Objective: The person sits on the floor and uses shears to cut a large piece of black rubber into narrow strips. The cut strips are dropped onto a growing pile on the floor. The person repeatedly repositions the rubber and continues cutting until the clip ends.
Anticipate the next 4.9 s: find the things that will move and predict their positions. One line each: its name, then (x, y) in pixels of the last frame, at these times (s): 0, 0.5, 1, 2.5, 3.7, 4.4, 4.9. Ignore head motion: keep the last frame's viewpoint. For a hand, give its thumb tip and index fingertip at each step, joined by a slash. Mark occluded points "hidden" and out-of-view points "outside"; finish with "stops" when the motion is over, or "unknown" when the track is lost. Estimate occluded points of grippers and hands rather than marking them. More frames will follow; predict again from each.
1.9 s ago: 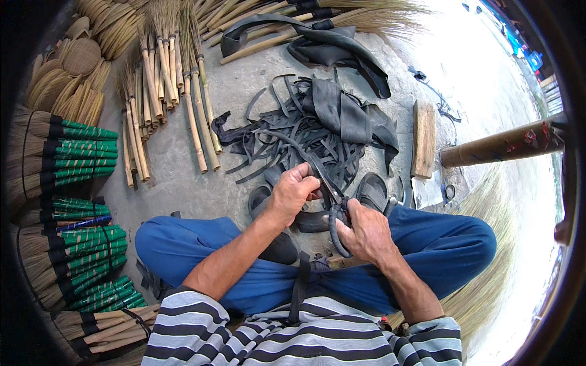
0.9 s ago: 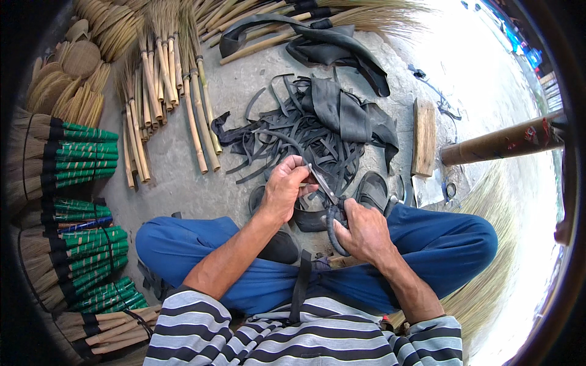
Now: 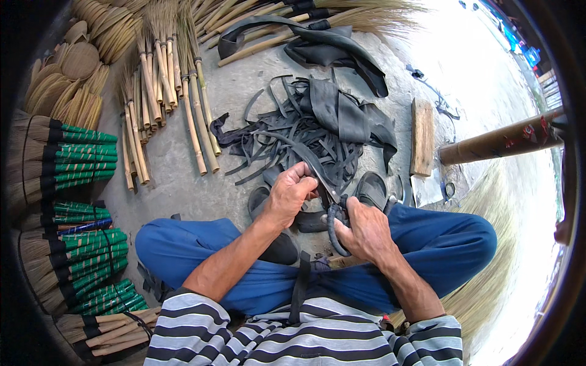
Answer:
large shears with wrapped handles: (335, 199) (336, 197) (335, 197) (323, 197) (351, 168) (308, 188) (318, 228)
narrow black rubber strip: (309, 160) (311, 159) (313, 162) (302, 175) (316, 186) (278, 190) (272, 213)
left hand: (315, 179)/(321, 177) (317, 180)/(323, 177) (316, 178)/(321, 177) (300, 173)/(305, 173) (305, 173)/(307, 173) (250, 144)/(249, 145) (220, 149)/(224, 147)
right hand: (333, 222)/(352, 216) (331, 220)/(353, 213) (334, 220)/(352, 211) (324, 222)/(343, 215) (334, 193)/(341, 187) (293, 217)/(298, 212) (304, 259)/(310, 255)

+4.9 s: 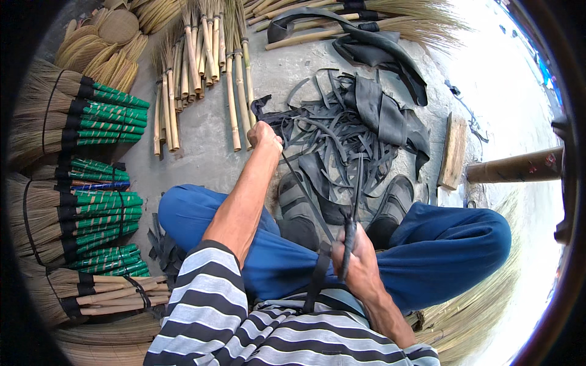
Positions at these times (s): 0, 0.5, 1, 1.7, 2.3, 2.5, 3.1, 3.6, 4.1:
large shears with wrapped handles: (353, 216) (368, 226) (535, 189) (540, 230) hidden (533, 164) (441, 165) (405, 172) (437, 161)
wide black rubber piece: (328, 203) (328, 203) (328, 203) (370, 160) (430, 109) (429, 112) (410, 174) (381, 198) (417, 166)
left hand: (261, 127)/(265, 125) (299, 137)/(301, 138) (316, 178)/(322, 165) (353, 151)/(357, 150) (376, 130)/(376, 106) (380, 134)/(381, 111) (390, 169)/(405, 169) (344, 136)/(361, 137) (387, 177)/(390, 180)
right hand: (334, 245)/(340, 242) (354, 250)/(360, 247) (499, 188)/(506, 175) (502, 255)/(498, 214) (545, 269)/(547, 209) (493, 180)/(494, 159) (415, 177)/(422, 166) (393, 198)/(388, 191) (419, 180)/(413, 174)

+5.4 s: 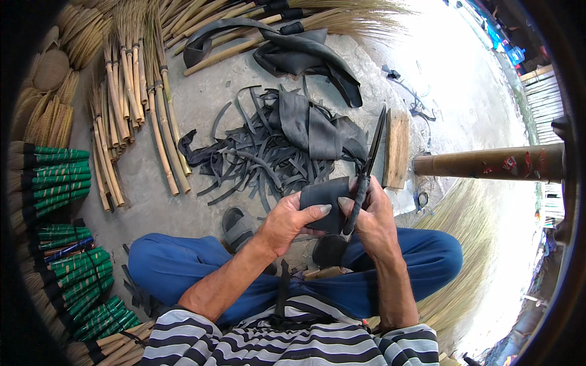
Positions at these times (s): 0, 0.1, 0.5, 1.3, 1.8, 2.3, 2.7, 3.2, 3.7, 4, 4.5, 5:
large shears with wrapped handles: (365, 174) (367, 166) (354, 162) (314, 170) (299, 180) (299, 173) (301, 177) (301, 175) (304, 175) (305, 176) (309, 171) (311, 172)
wide black rubber piece: (325, 205) (329, 202) (262, 142) (208, 88) (245, 109) (262, 124) (263, 130) (270, 135) (273, 136) (272, 143) (273, 140) (280, 145)
left hand: (326, 206)/(331, 199) (330, 204)/(336, 198) (259, 142)/(270, 136) (203, 88)/(213, 85) (252, 112)/(258, 108) (267, 131)/(271, 124) (265, 135)/(268, 131) (270, 144)/(275, 136) (277, 148)/(281, 137) (271, 141)/(276, 131) (291, 161)/(293, 142) (293, 171)/(294, 143)
right hand: (341, 200)/(350, 190) (344, 193)/(354, 184) (340, 172)/(337, 181) (307, 188)/(309, 198) (289, 203)/(310, 201) (292, 200)/(314, 191) (299, 206)/(322, 200) (300, 204)/(322, 196) (301, 200)/(322, 194) (304, 205)/(323, 198) (300, 196)/(327, 191) (299, 198)/(328, 192)

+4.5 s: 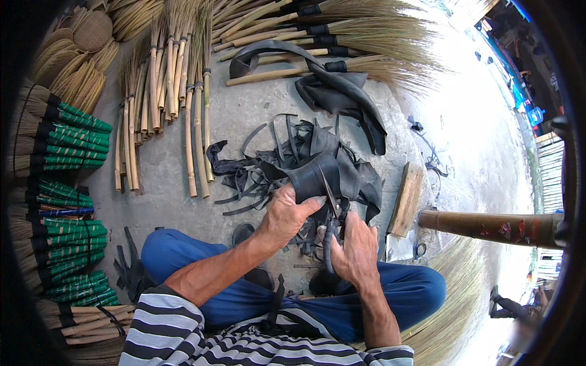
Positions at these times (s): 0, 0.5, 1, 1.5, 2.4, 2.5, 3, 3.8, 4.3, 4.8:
wide black rubber piece: (312, 178) (315, 183) (312, 182) (312, 183) (313, 181) (315, 183) (309, 182) (308, 182) (314, 188) (314, 193)
left hand: (324, 200)/(328, 183) (322, 208)/(327, 183) (318, 187)/(325, 176) (319, 191)/(324, 181) (324, 197)/(328, 187) (323, 198)/(328, 187) (318, 187)/(324, 179) (319, 188)/(324, 180) (320, 200)/(325, 194) (318, 194)/(323, 188)
right hand: (322, 230)/(345, 229) (322, 231)/(346, 231) (325, 234)/(346, 234) (323, 235)/(346, 237) (328, 235)/(348, 232) (328, 236)/(348, 234) (323, 236)/(346, 234) (326, 239)/(346, 236) stops

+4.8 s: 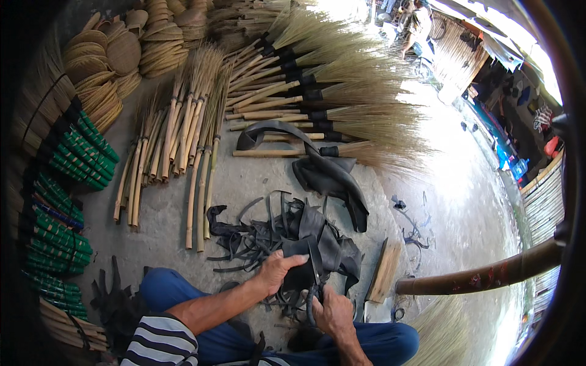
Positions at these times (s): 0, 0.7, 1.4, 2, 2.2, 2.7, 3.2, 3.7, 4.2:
wide black rubber piece: (301, 258) (302, 254) (301, 255) (302, 257) (299, 243) (293, 242) (297, 249) (294, 244) (293, 243)

